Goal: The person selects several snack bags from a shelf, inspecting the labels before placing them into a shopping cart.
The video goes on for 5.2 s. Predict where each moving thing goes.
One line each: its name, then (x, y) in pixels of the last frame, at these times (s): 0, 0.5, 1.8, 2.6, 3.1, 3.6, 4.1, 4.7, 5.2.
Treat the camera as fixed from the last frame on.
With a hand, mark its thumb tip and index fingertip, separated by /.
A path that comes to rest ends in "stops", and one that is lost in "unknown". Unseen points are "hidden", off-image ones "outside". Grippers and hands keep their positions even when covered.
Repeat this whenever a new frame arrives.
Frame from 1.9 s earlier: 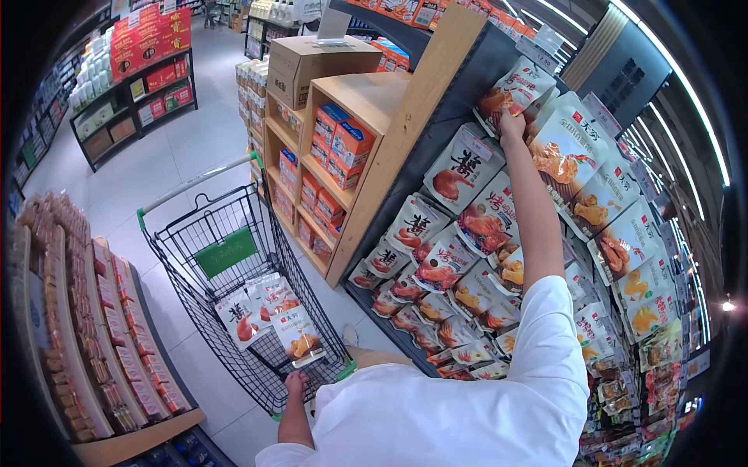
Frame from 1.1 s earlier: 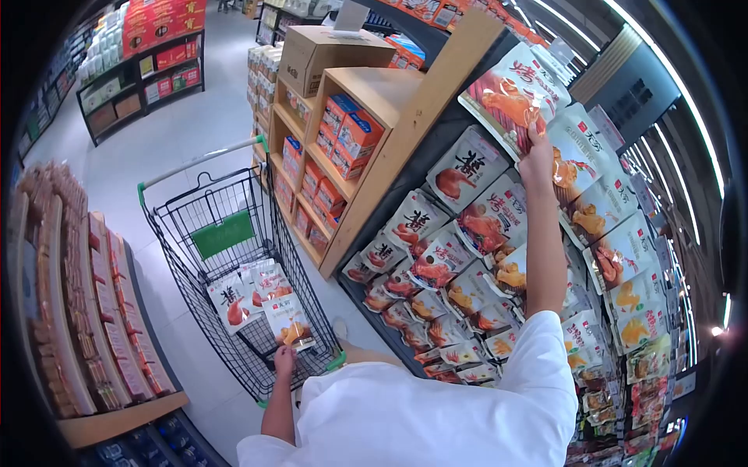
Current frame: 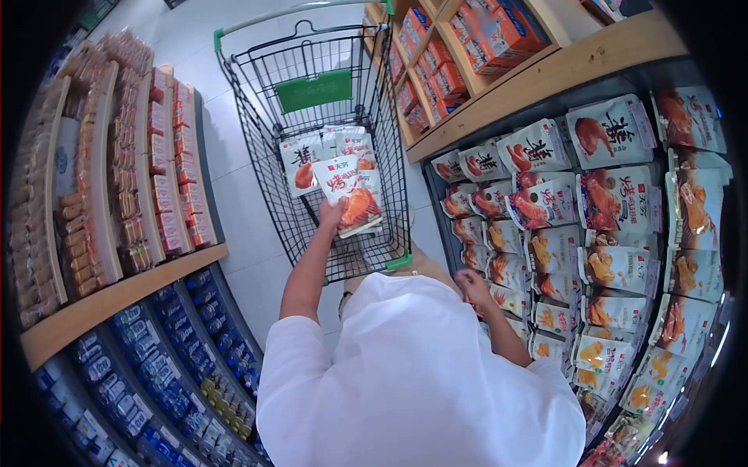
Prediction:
white and red roast chicken snack bag: (349, 195) (363, 172) (357, 172) stops
pale green chicken snack bag: (695, 274) (695, 274) (695, 274) (695, 274) (695, 274) (699, 274) (697, 283) (676, 278) (437, 246)
left hand: (344, 197)/(339, 197) (364, 187)/(359, 179) (342, 245)/(344, 246) (358, 247)/(359, 248) (359, 247)/(359, 249) (354, 247)/(356, 245) (354, 245)/(357, 246) (355, 243)/(358, 244) (393, 259)/(405, 263)
right hand: (460, 277)/(457, 274) (467, 337)/(464, 335) (664, 345)/(664, 359) (665, 359)/(664, 351) (684, 294)/(683, 296) (689, 293)/(688, 290) (684, 314)/(686, 299) (661, 309)/(663, 291) (451, 270)/(445, 264)

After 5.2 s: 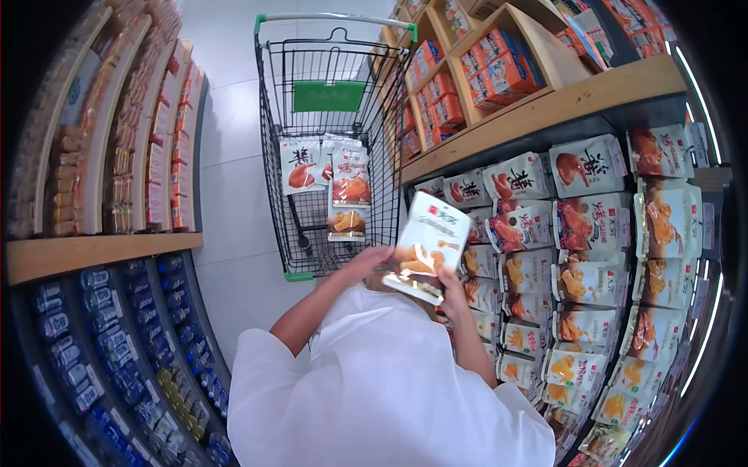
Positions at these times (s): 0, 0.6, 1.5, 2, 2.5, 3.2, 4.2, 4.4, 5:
pale green chicken snack bag: (428, 248) (308, 217) (350, 219) stops
pale green chicken snack bag: (591, 283) (591, 283) (591, 283) (591, 283) (593, 281) (600, 285) (437, 297) (366, 254) (328, 229)
left hand: (392, 249)/(400, 257) (313, 234)/(309, 232) (333, 235)/(331, 229) (323, 239)/(324, 240) (324, 239)/(326, 241) (325, 246)/(326, 241) (412, 314)/(406, 312) (352, 274)/(349, 270) (315, 244)/(314, 237)
right hand: (441, 269)/(435, 265) (408, 275)/(405, 272) (448, 303)/(444, 302) (586, 269)/(593, 266) (585, 292)/(582, 299) (584, 290)/(581, 285) (445, 328)/(438, 327) (432, 331)/(428, 330) (425, 332)/(422, 330)

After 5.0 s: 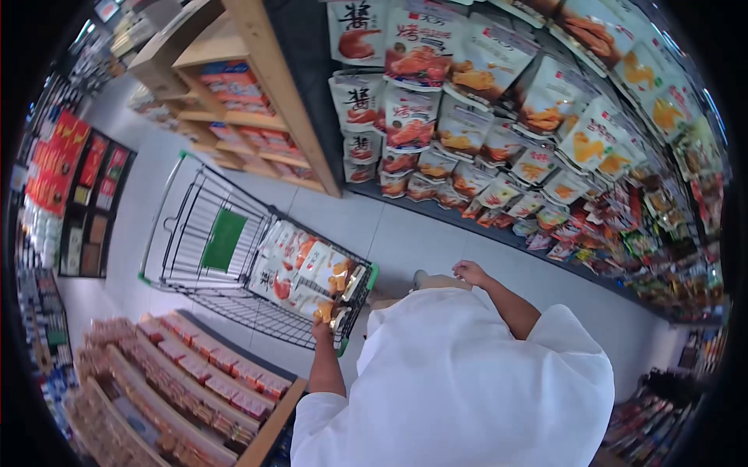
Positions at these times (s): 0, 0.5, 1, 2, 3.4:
pale green chicken snack bag: (487, 64) (487, 64) (485, 65) (427, 170) (327, 272)
left hand: (329, 316)/(324, 313) (328, 296)/(325, 293) (345, 309)/(345, 305) (365, 250)/(371, 247) (323, 319)/(322, 317)
right hand: (456, 270)/(453, 271) (501, 157)/(499, 150) (487, 86)/(489, 84) (451, 178)/(440, 180) (434, 268)/(433, 270)

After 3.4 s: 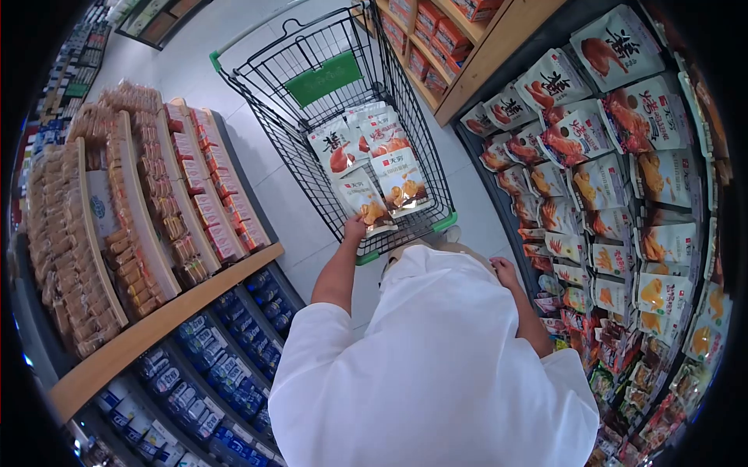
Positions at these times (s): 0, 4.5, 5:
pale green chicken snack bag: (363, 201) (348, 193) (348, 193)

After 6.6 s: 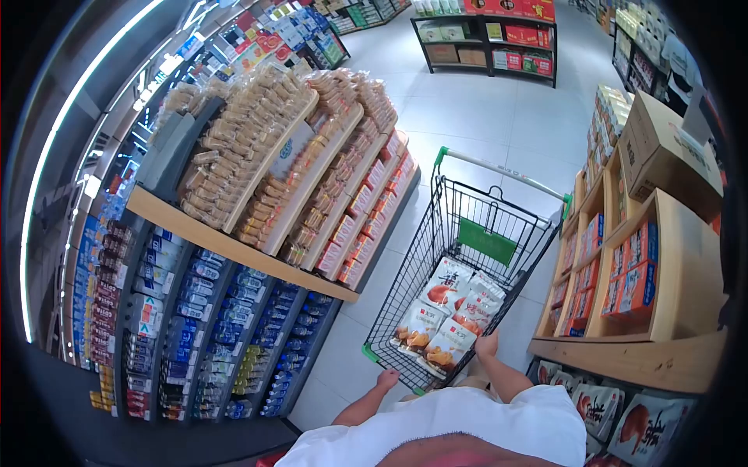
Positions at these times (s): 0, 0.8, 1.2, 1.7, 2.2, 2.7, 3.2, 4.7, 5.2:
pale green drumstick snack bag: hidden hidden hidden hidden outside outside outside (443, 394) (390, 357)
left hand: (397, 372)/(397, 373) (397, 385)/(400, 383) (401, 391)/(402, 389) (392, 387)/(395, 386) (370, 386)/(374, 387) (405, 383)/(408, 382) (422, 399)/(425, 398) (392, 389)/(402, 385) (368, 375)/(370, 371)
right hand: (484, 333)/(496, 326) (485, 324)/(492, 319) (483, 325)/(492, 320) (471, 338)/(482, 334) (478, 459)/(474, 458) outside outside (456, 408)/(456, 401) (417, 377)/(416, 376)

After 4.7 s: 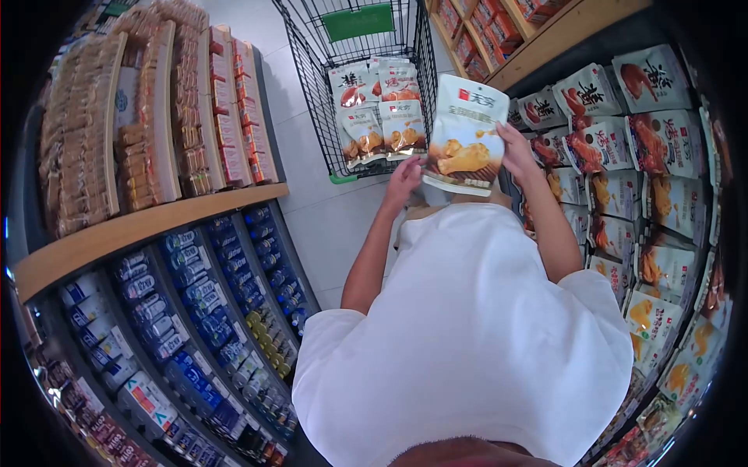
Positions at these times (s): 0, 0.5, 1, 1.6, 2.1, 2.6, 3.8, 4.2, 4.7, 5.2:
pale green drumstick snack bag: (465, 135) (378, 157) (363, 138) (378, 132) (391, 135) (391, 139) (394, 148) stops
pale green chicken wing snack bag: (612, 191) (612, 191) (612, 191) (612, 191) (612, 191) (612, 191) (615, 196) (610, 214) (550, 206) (477, 169)
left hand: (418, 167)/(420, 160) (375, 191)/(371, 189) (359, 154)/(355, 157) (376, 158)/(372, 153) (404, 164)/(400, 166) (412, 170)/(406, 174) (400, 258)/(391, 250) (408, 237)/(404, 233) (497, 199)/(492, 192) (456, 197)/(453, 182)
right hand: (498, 125)/(488, 121) (426, 142)/(422, 145) (520, 172)/(520, 176) (519, 187)/(515, 187) (502, 187)/(500, 186) (530, 258)/(527, 259) (604, 200)/(601, 205) (604, 224)/(597, 220) (554, 218)/(545, 213) (497, 179)/(486, 182)

